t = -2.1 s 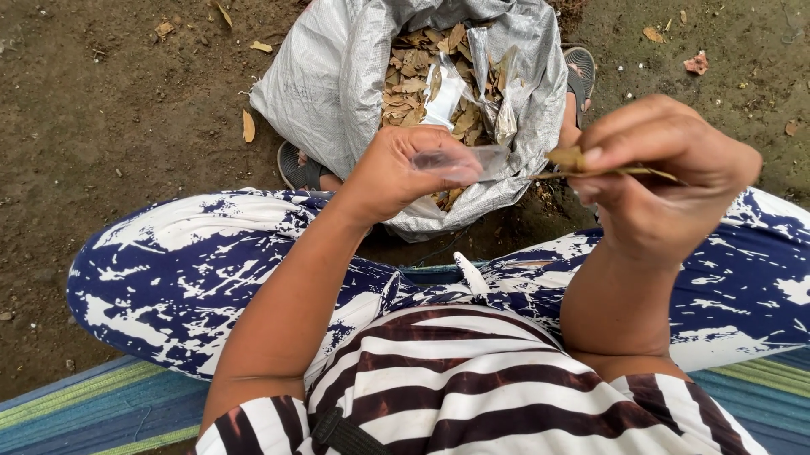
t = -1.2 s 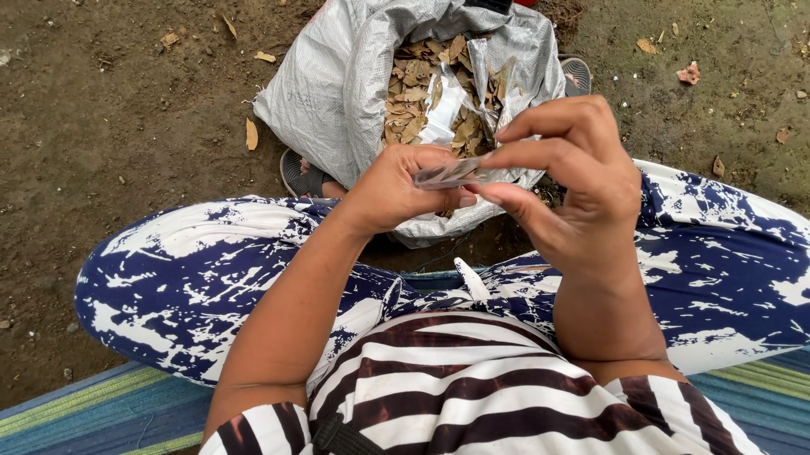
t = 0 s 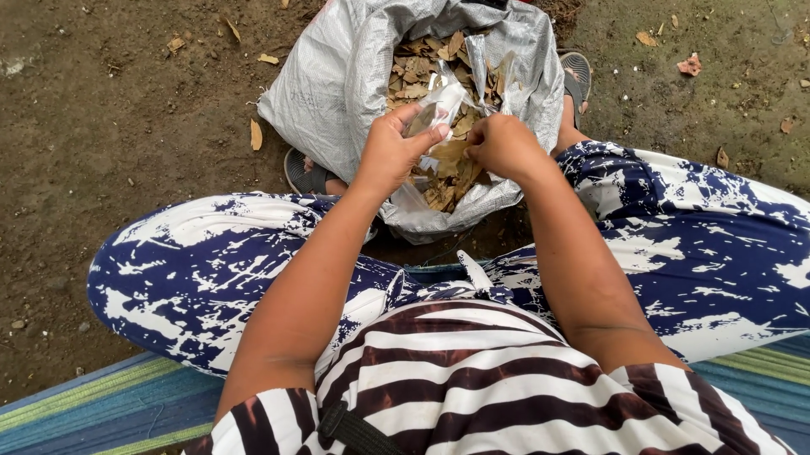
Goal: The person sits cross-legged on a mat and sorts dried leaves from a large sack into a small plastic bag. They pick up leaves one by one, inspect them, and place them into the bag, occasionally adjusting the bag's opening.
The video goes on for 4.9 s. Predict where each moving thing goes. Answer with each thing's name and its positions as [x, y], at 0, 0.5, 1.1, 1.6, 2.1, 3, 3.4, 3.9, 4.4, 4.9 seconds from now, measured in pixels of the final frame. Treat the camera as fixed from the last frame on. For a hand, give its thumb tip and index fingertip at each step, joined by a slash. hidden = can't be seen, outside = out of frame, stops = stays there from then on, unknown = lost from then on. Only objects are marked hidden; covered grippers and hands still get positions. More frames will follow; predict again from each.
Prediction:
small clear plastic bag: [427, 115] [428, 117] [427, 118] [417, 112] [420, 109] [436, 133] [432, 133] [438, 145] [438, 145] [444, 156]
broad dried bay leaf: [456, 154] [463, 149] [466, 137] [454, 116] [466, 109] [523, 78] [492, 102] [476, 135] [469, 132] [475, 136]
left hand: [449, 127]/[441, 111] [453, 135]/[449, 126] [449, 136]/[444, 122] [442, 125]/[435, 121] [446, 126]/[443, 123] [461, 161]/[456, 160] [460, 163]/[459, 153] [465, 175]/[471, 150] [470, 179]/[470, 165] [469, 193]/[472, 181]
right hand: [472, 155]/[470, 154] [459, 139]/[455, 132] [449, 116]/[450, 113] [455, 104]/[462, 104] [465, 110]/[468, 107] [515, 83]/[527, 82] [479, 114]/[489, 106] [490, 129]/[490, 119] [493, 126]/[489, 115] [488, 148]/[479, 120]

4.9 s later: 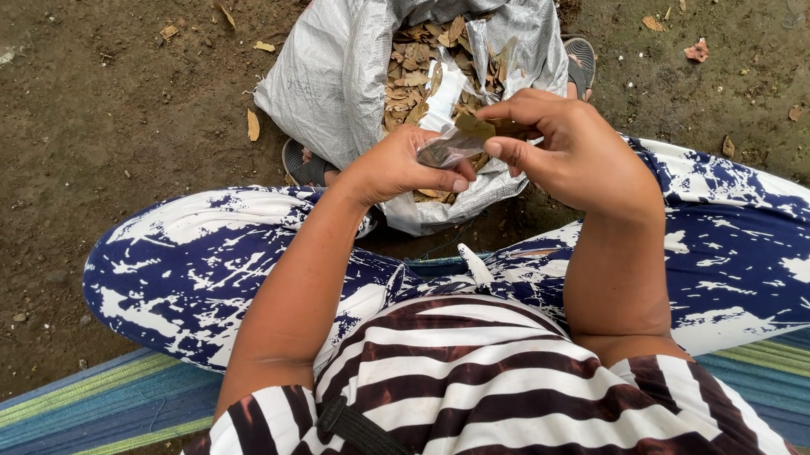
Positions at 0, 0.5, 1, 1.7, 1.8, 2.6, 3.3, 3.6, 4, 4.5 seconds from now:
small clear plastic bag: [442, 150] [431, 142] [434, 151] [426, 162] [425, 156] [413, 107] [446, 220] [465, 272] [457, 199] [450, 193]
broad dried bay leaf: [473, 130] [501, 104] [469, 145] [475, 148] [479, 141] [469, 133] [435, 274] [456, 354] [528, 219] [470, 192]
left hand: [467, 189]/[470, 176] [461, 173]/[462, 161] [457, 186]/[461, 175] [442, 204]/[450, 194] [442, 198]/[450, 190] [442, 123]/[437, 130] [476, 228]/[487, 218] [489, 271]/[501, 261] [477, 216]/[481, 207] [469, 216]/[478, 202]
right hand: [487, 143]/[477, 113] [518, 105]/[494, 93] [484, 138]/[488, 133] [495, 155]/[496, 142] [501, 143]/[501, 135] [465, 142]/[469, 136] [461, 307]/[447, 272] [500, 376]/[470, 337] [541, 211]/[538, 213] [491, 202]/[494, 191]

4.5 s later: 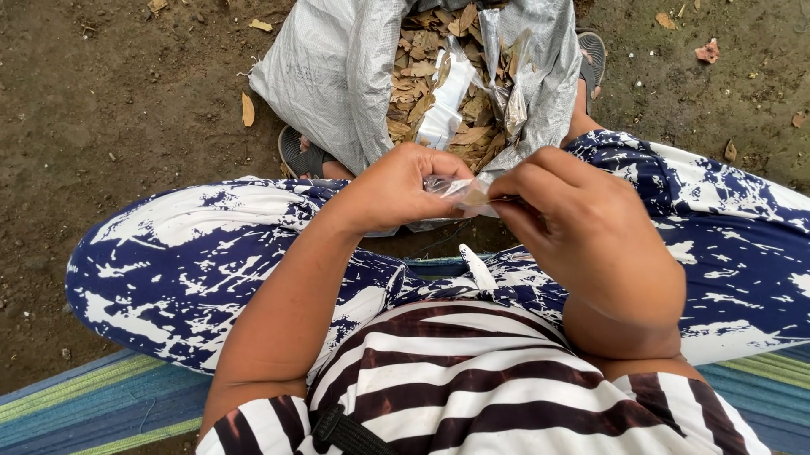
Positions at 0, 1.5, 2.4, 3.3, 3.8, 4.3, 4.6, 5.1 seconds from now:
small clear plastic bag: [453, 192] [432, 118] [426, 102] [430, 98] [429, 83] [441, 101] [451, 115] [448, 129]
long dried bay leaf: hidden hidden [474, 44] [467, 106] [465, 95] [551, 58] [551, 70] [505, 99]
left hand: [472, 217]/[482, 203] [471, 134]/[465, 128] [450, 123]/[445, 101] [455, 118]/[455, 107] [451, 110]/[450, 89] [464, 130]/[461, 127] [472, 145]/[469, 139] [470, 167]/[472, 155]
right hand: [497, 204]/[501, 193] [459, 164]/[462, 168] [487, 75]/[481, 86] [485, 80]/[477, 88] [495, 50]/[469, 76] [589, 35]/[591, 29] [580, 40]/[597, 41] [523, 96]/[527, 91]

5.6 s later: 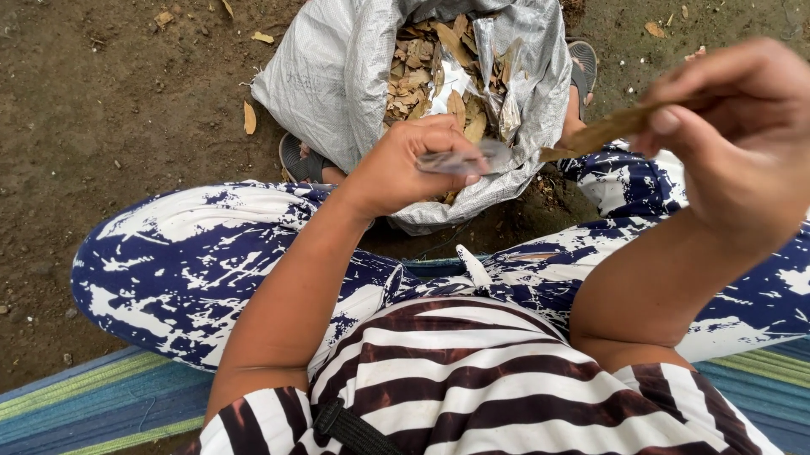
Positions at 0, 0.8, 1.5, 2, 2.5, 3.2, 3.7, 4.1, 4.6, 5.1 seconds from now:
small clear plastic bag: [458, 161] [455, 172] [430, 104] [424, 134] [425, 118] [448, 161] [450, 169] [457, 188] [448, 173] [440, 171]
long dried bay leaf: [605, 130] [552, 151] [464, 128] [468, 124] [472, 120] [543, 157] [497, 166] [465, 186] hidden hidden
left hand: [477, 182]/[484, 167] [467, 196]/[472, 196] [457, 136]/[462, 107] [463, 151]/[465, 148] [455, 138]/[459, 128] [476, 180]/[481, 165] [477, 194]/[488, 169] [467, 209]/[480, 185] [452, 199]/[459, 195] [448, 197]/[461, 182]
right hand: [652, 107]/[675, 88] [617, 133]/[618, 130] [459, 113]/[472, 107] [440, 137]/[442, 128] [457, 130]/[461, 127] [539, 149]/[554, 147] [502, 164]/[510, 161] [487, 178]/[477, 170] [474, 154]/[471, 144] [470, 165]/[469, 146]

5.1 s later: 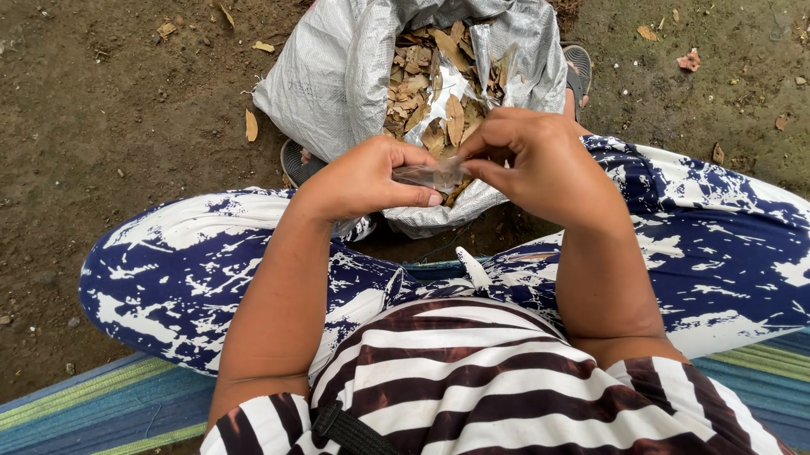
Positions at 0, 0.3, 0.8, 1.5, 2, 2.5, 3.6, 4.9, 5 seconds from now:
small clear plastic bag: [430, 176] [424, 179] [421, 181] [399, 106] [424, 127] [434, 128] [447, 125] [448, 147] [458, 149]
left hand: [439, 201]/[451, 186] [427, 200]/[438, 187] [426, 201]/[434, 178] [450, 145]/[437, 126] [427, 137]/[426, 133] [440, 137]/[429, 127] [447, 131]/[443, 138] [461, 163]/[463, 143] [450, 183]/[451, 106]
right hand: [459, 170]/[457, 151] [449, 168]/[444, 168] [444, 174]/[442, 172] [437, 125]/[445, 126] [443, 132]/[441, 129] [446, 135]/[441, 137] [454, 126]/[452, 132] [444, 141]/[445, 146] [444, 154]/[447, 146]

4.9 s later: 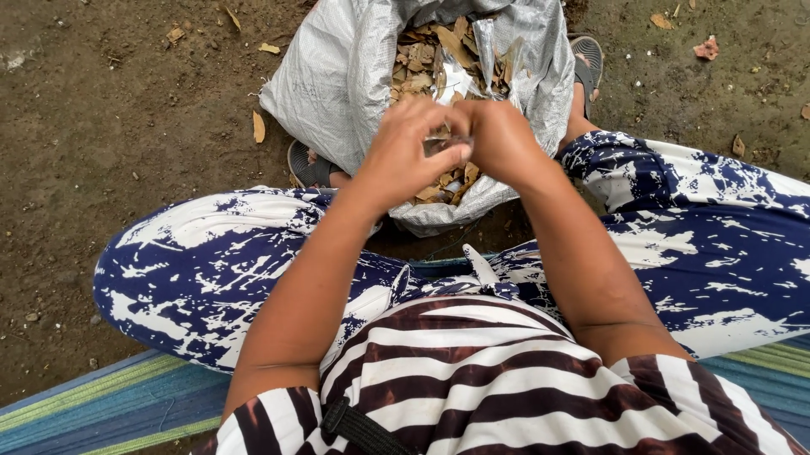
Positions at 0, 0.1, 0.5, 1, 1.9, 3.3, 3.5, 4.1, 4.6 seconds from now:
small clear plastic bag: [453, 139] [462, 141] [447, 148] [442, 168] [406, 109] [412, 114] [377, 86] [434, 97] [448, 104]
left hand: [465, 155]/[467, 135] [453, 175]/[454, 97] [451, 170]/[460, 173] [444, 177]/[445, 179] [377, 64]/[424, 42] [430, 83]/[446, 54] [386, 62]/[410, 111] [407, 72]/[420, 67] [448, 126]/[444, 121]
right hand: [449, 133]/[450, 139] [448, 146]/[452, 138] [470, 133]/[449, 129] [447, 153]/[435, 156] [452, 102]/[454, 57] [431, 104]/[429, 106] [410, 147]/[403, 157] [427, 110]/[415, 119] [447, 101]/[437, 104]

